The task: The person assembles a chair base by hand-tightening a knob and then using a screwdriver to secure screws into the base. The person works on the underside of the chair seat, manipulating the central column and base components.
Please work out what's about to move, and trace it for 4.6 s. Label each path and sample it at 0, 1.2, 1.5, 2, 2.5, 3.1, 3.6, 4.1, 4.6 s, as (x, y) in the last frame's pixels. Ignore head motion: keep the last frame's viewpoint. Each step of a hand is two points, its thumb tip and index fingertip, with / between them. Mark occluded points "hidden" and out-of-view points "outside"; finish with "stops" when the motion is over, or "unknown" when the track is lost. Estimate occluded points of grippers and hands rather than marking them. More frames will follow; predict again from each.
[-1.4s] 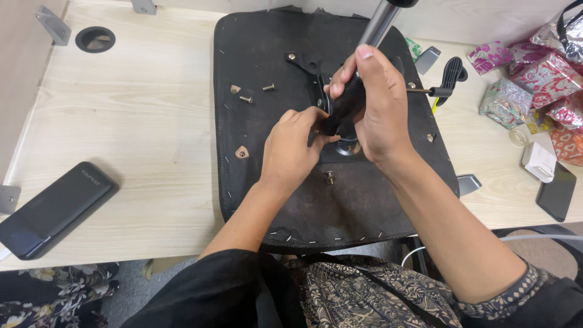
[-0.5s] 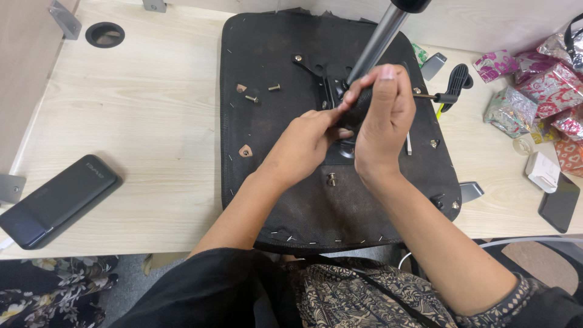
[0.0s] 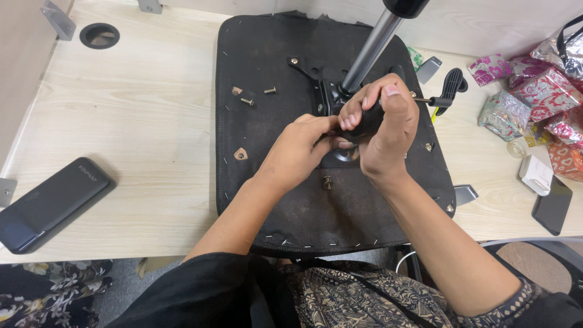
glossy black screwdriver: (357, 126) (339, 107) (337, 106) (341, 114) (346, 119) (334, 119) (346, 119) (349, 113) (358, 115)
left hand: (340, 139)/(346, 120) (321, 129)/(328, 114) (330, 130)/(329, 117) (336, 139)/(329, 117) (330, 146)/(325, 122) (331, 144)/(325, 120) (335, 147)/(331, 124) (341, 141)/(337, 118) (354, 142)/(344, 117)
right hand: (393, 85)/(373, 106) (359, 63)/(341, 70) (365, 66)/(344, 72) (374, 80)/(350, 95) (368, 82)/(354, 106) (357, 76)/(333, 98) (363, 57)/(364, 103) (372, 47)/(362, 101) (392, 51)/(389, 98)

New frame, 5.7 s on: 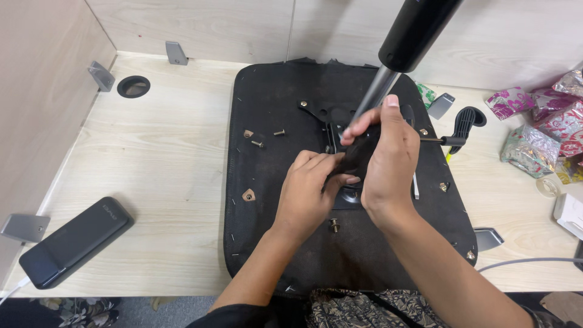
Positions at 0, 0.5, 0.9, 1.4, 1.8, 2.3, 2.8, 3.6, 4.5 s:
glossy black screwdriver: (356, 157) (352, 163) (350, 165) (331, 159) (348, 159) (355, 162) (345, 157) (345, 148) (341, 162)
left hand: (352, 178)/(347, 159) (360, 186)/(343, 170) (355, 187)/(350, 169) (345, 180)/(328, 158) (353, 184)/(333, 169) (362, 191)/(338, 175) (346, 181)/(343, 161) (343, 170)/(347, 149) (385, 156)/(362, 160)
right hand: (399, 98)/(361, 133) (368, 101)/(387, 146) (347, 115)/(386, 148) (348, 179)/(341, 175) (327, 216)/(326, 199) (326, 200)/(327, 195) (319, 200)/(324, 198) (322, 196)/(322, 191) (323, 200)/(327, 197)

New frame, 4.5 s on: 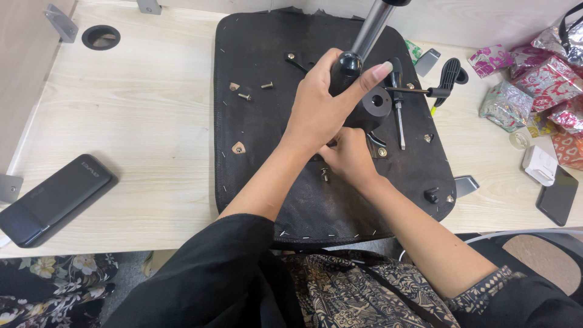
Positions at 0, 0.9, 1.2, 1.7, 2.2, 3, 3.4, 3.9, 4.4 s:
glossy black screwdriver: (335, 91) (254, 99) (256, 118) (254, 118) (259, 118) (251, 121) stops
screwdriver with ribbed black grip: (397, 97) (397, 97) (401, 94) (413, 120) (432, 95) (342, 73) (340, 75) (340, 77) (335, 80)
left hand: (383, 75)/(357, 86) (211, 63)/(229, 79) (204, 105)/(224, 107) (238, 112)/(204, 120) (272, 127)/(242, 96) (346, 96)/(335, 79) (344, 101)/(335, 82) (343, 102)/(334, 84) (338, 101)/(329, 79)
right hand: (314, 141)/(318, 138) (400, 146)/(407, 141) (398, 127)/(409, 126) (411, 156)/(401, 147) (371, 162)/(372, 153) (312, 136)/(313, 128) stops

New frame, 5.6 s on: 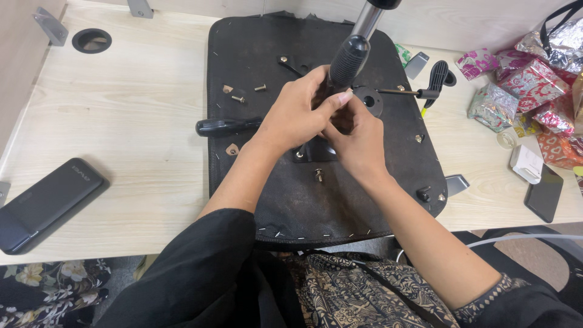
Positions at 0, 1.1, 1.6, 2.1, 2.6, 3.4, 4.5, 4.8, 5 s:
screwdriver with ribbed black grip: (339, 80) (337, 81) (338, 80) (336, 81) (331, 83) (328, 82) (324, 82) (325, 82) (329, 83)
left hand: (344, 96)/(342, 75) (343, 98)/(342, 82) (346, 99)/(340, 81) (345, 99)/(338, 83) (342, 98)/(331, 80) (340, 96)/(328, 78) (334, 101)/(328, 83) (337, 103)/(325, 84) (339, 102)/(320, 86)
right hand: (319, 118)/(330, 103) (318, 118)/(329, 104) (316, 118)/(329, 106) (314, 120)/(327, 103) (312, 123)/(323, 106) (313, 123)/(322, 108) (310, 122)/(317, 104) (310, 121)/(322, 105) (312, 120)/(320, 107)

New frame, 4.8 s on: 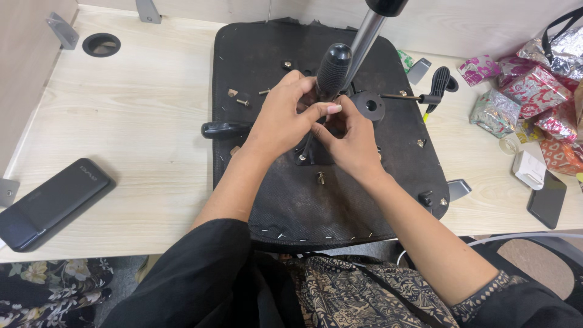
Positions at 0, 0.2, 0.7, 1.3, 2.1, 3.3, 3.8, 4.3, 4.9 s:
screwdriver with ribbed black grip: (328, 87) (331, 89) (332, 88) (327, 87) (335, 88) (344, 86) (345, 88) (337, 85) (340, 84)
left hand: (339, 108)/(328, 90) (342, 108)/(322, 92) (352, 102)/(317, 81) (338, 95)/(311, 83) (345, 102)/(327, 80) (348, 106)/(338, 84) (346, 108)/(342, 94) (348, 102)/(333, 82) (345, 102)/(332, 88)
right hand: (313, 126)/(325, 110) (315, 124)/(323, 113) (317, 126)/(324, 113) (317, 127)/(321, 113) (343, 76)/(337, 31) (335, 69)/(355, 35) (351, 68)/(360, 35) (336, 71)/(343, 35) (331, 66)/(350, 32)

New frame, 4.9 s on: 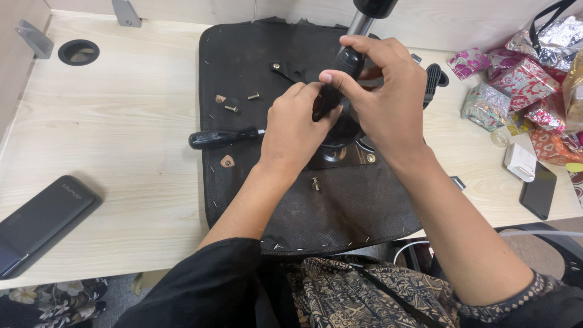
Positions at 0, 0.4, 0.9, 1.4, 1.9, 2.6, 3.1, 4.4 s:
screwdriver with ribbed black grip: (332, 91) (319, 93) (314, 94) (315, 93) (322, 96) (321, 98) (316, 94) (331, 101)
left hand: (338, 109)/(324, 95) (333, 105)/(309, 97) (325, 111)/(310, 92) (325, 114)/(310, 93) (329, 116)/(319, 94) (318, 118)/(305, 97) (327, 114)/(306, 109) (331, 124)/(323, 103)
right hand: (323, 74)/(342, 38) (319, 81)/(319, 39) (316, 92)/(315, 43) (311, 87)/(318, 42) (317, 81)/(338, 42) (308, 84)/(335, 48) (333, 85)/(331, 42) (329, 87)/(349, 53)

